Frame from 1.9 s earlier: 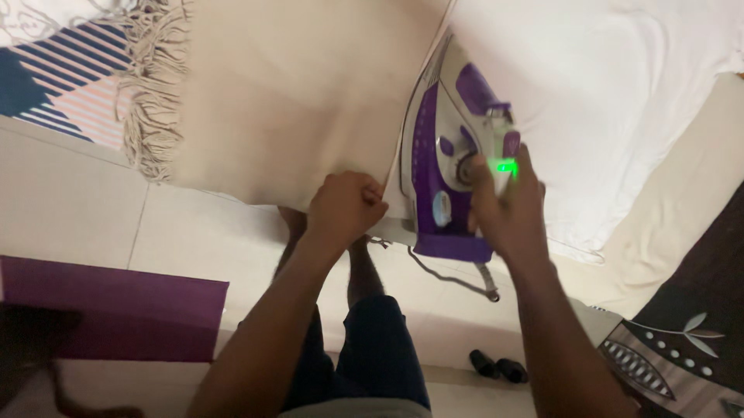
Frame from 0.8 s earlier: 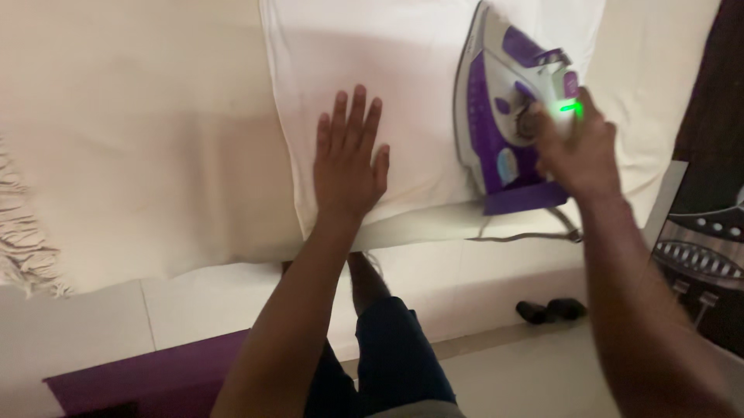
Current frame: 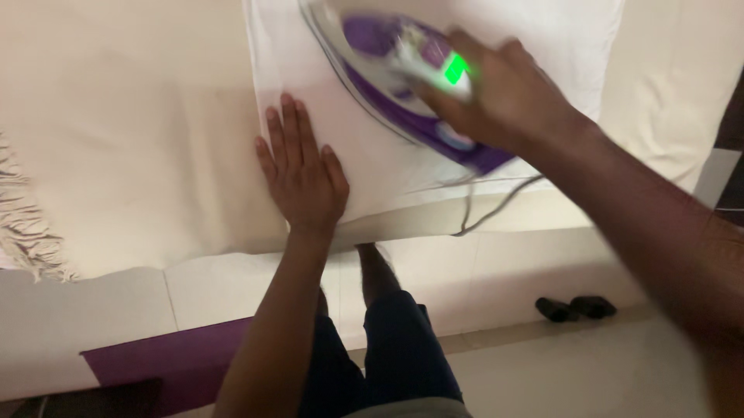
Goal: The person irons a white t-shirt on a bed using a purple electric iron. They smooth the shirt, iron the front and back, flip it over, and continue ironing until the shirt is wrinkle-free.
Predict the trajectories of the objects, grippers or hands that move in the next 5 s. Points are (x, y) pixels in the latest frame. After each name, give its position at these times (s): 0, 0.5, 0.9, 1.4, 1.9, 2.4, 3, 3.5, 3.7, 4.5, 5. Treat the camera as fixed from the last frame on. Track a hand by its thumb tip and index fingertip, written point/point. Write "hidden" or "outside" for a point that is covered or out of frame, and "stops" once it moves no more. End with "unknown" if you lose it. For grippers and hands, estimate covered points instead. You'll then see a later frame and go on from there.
purple and white electric iron: (413, 87) (521, 129) (558, 143) (716, 125) (682, 184) outside outside outside stops
white t-shirt with striped cuffs: (430, 29) (441, 49) (428, 54) (434, 57) (400, 62) (425, 38) (422, 26) (413, 28) (401, 21) outside outside
left hand: (322, 147)/(298, 103) (307, 157)/(276, 141) (285, 158)/(281, 163) (299, 207)/(279, 206) (291, 219)/(265, 216) (469, 191)/(472, 163) (544, 177)/(540, 173) (547, 171)/(552, 169) (565, 174)/(572, 165) (352, 202)/(350, 197) (245, 201)/(228, 190)
right hand: (427, 96)/(446, 52) (519, 183)/(487, 145) (578, 188)/(546, 149) (506, 226)/(489, 190) (646, 222)/(657, 199) outside (661, 159)/(680, 161) (632, 188)/(665, 197) (572, 191)/(590, 172) (532, 169)/(527, 146) (563, 171)/(554, 126)

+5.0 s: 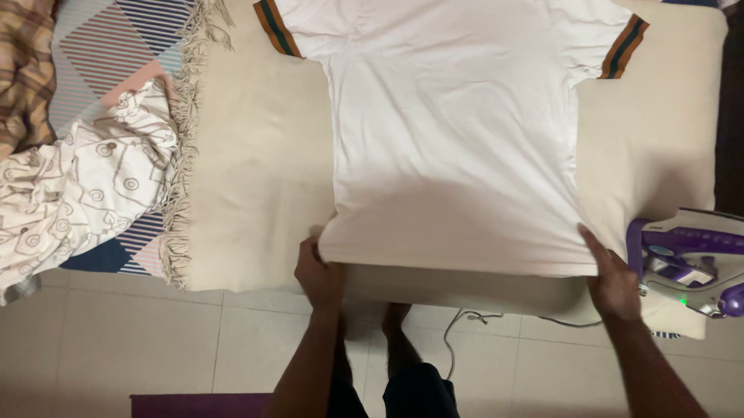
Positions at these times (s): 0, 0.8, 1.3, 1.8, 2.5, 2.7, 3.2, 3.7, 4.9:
white t-shirt with striped cuffs: (453, 116) (455, 110) (432, 138) outside outside outside outside (451, 2) (451, 24)
left hand: (332, 246)/(322, 237) (327, 260)/(325, 247) (240, 269)/(238, 246) outside unknown
right hand: (597, 271)/(586, 231) (581, 264)/(573, 248) (652, 258)/(636, 244) unknown

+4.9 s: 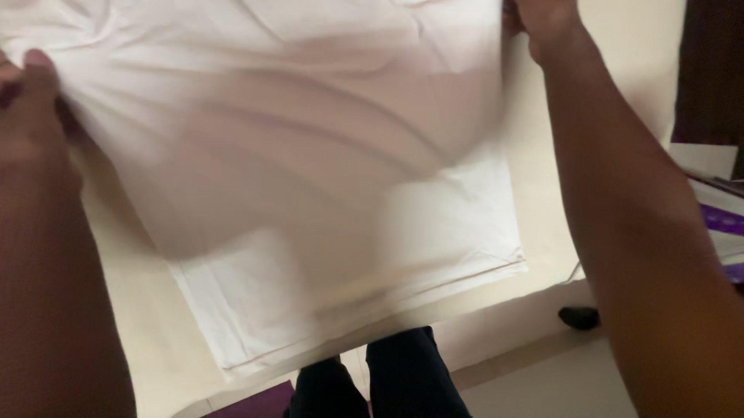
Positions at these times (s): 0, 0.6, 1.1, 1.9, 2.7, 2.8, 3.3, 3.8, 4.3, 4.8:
white t-shirt with striped cuffs: (296, 81) (338, 107) (334, 93) (344, 93) (310, 80) (294, 91) (324, 99) (331, 129) (316, 136) (314, 137)
left hand: (29, 61)/(33, 67) (113, 128)/(88, 146) (96, 173)/(97, 175) (139, 198)/(141, 202) (123, 226)/(121, 218) (133, 223)/(125, 228) (189, 240)/(179, 257) (148, 290)/(157, 287) (209, 355)/(172, 340) (168, 361)/(160, 349)
right hand: outside/(504, 0) (478, 46)/(489, 49) (495, 87)/(502, 95) (514, 124)/(518, 131) (517, 201)/(521, 207) (514, 207)/(517, 210) (537, 209)/(532, 219) (526, 210)/(530, 214) (494, 244)/(495, 220) (508, 225)/(508, 220)

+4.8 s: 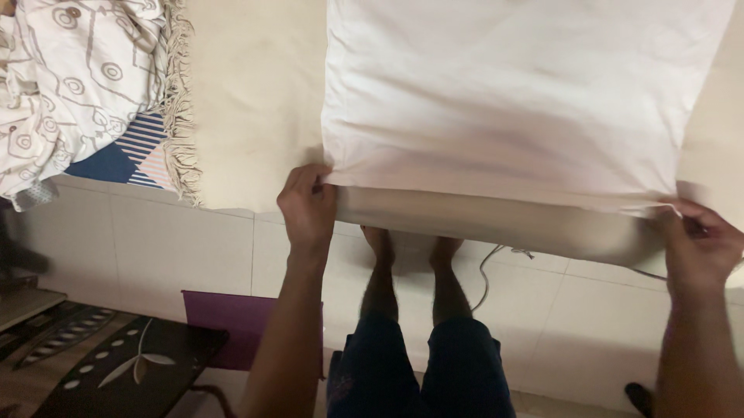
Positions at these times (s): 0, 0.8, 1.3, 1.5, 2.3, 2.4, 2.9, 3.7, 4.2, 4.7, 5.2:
white t-shirt with striped cuffs: (517, 46) outside stops
left hand: (325, 180)/(326, 166) (335, 189)/(341, 172) (473, 110)/(454, 54) (469, 117)/(441, 61) outside outside (723, 86)/(739, 22) (511, 119)/(513, 60) (505, 117)/(508, 53) (509, 116)/(508, 53) (505, 118)/(499, 58)
right hand: (666, 213)/(670, 208) (675, 250)/(678, 231) (635, 108)/(708, 68) (674, 153)/outside outside outside outside outside outside outside outside

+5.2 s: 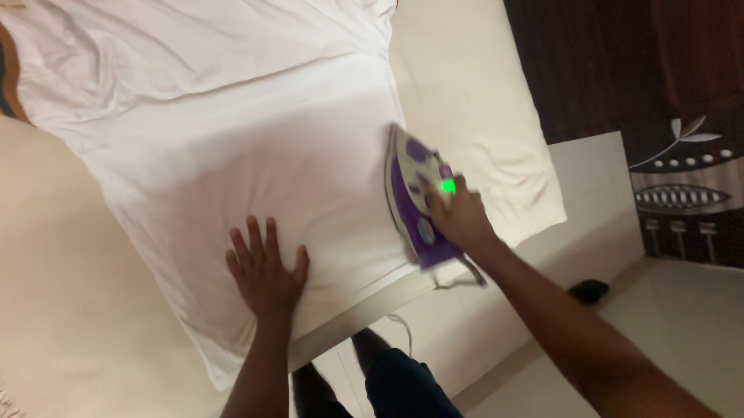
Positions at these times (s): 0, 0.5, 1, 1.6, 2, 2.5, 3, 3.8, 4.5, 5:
purple and white electric iron: (423, 200) (448, 224) (417, 146) (419, 218) (421, 237) (430, 247) (436, 236) (478, 223) (343, 321) (362, 265)
white t-shirt with striped cuffs: (250, 145) (250, 145) (250, 145) (250, 145) (250, 145) (250, 145) (321, 156) (329, 183) (348, 174) (357, 146)
left hand: (302, 248)/(269, 219) (305, 251)/(272, 222) (307, 259)/(277, 227) (295, 268)/(271, 234) (285, 281)/(252, 253) (280, 319)/(248, 299) (260, 338)/(247, 340) (254, 352)/(250, 353) (271, 360)/(266, 355) (310, 353)/(306, 346)
right hand: (431, 191)/(453, 178) (460, 223)/(479, 210) (422, 152)/(436, 115) (461, 231)/(445, 204) (465, 246)/(444, 219) (459, 246)/(442, 221) (480, 239)/(462, 211) (516, 228)/(512, 212) (404, 325)/(389, 296) (378, 238)/(385, 248)

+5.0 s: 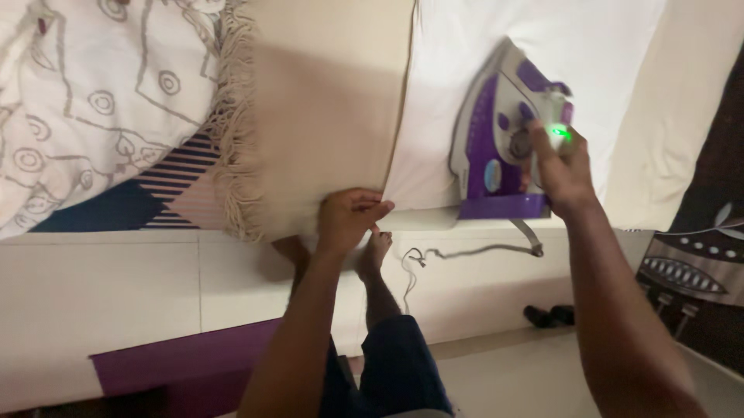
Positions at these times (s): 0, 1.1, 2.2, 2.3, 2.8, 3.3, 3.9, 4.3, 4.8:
purple and white electric iron: (509, 137) (445, 110) (395, 70) (388, 64) (414, 17) (520, 106) (565, 120) (576, 76) (511, 9)
white t-shirt with striped cuffs: (541, 29) outside (507, 1) outside outside outside (508, 3) (510, 6) outside
left hand: (388, 206)/(381, 200) outside outside outside outside outside outside outside outside
right hand: (531, 123)/(522, 142) (460, 107)/(467, 120) (402, 73)/(424, 77) (399, 65)/(419, 72) (412, 4)/(434, 12) (539, 105)/(553, 99) (581, 119)/(570, 141) (611, 63)/(593, 81) outside/(508, 20)

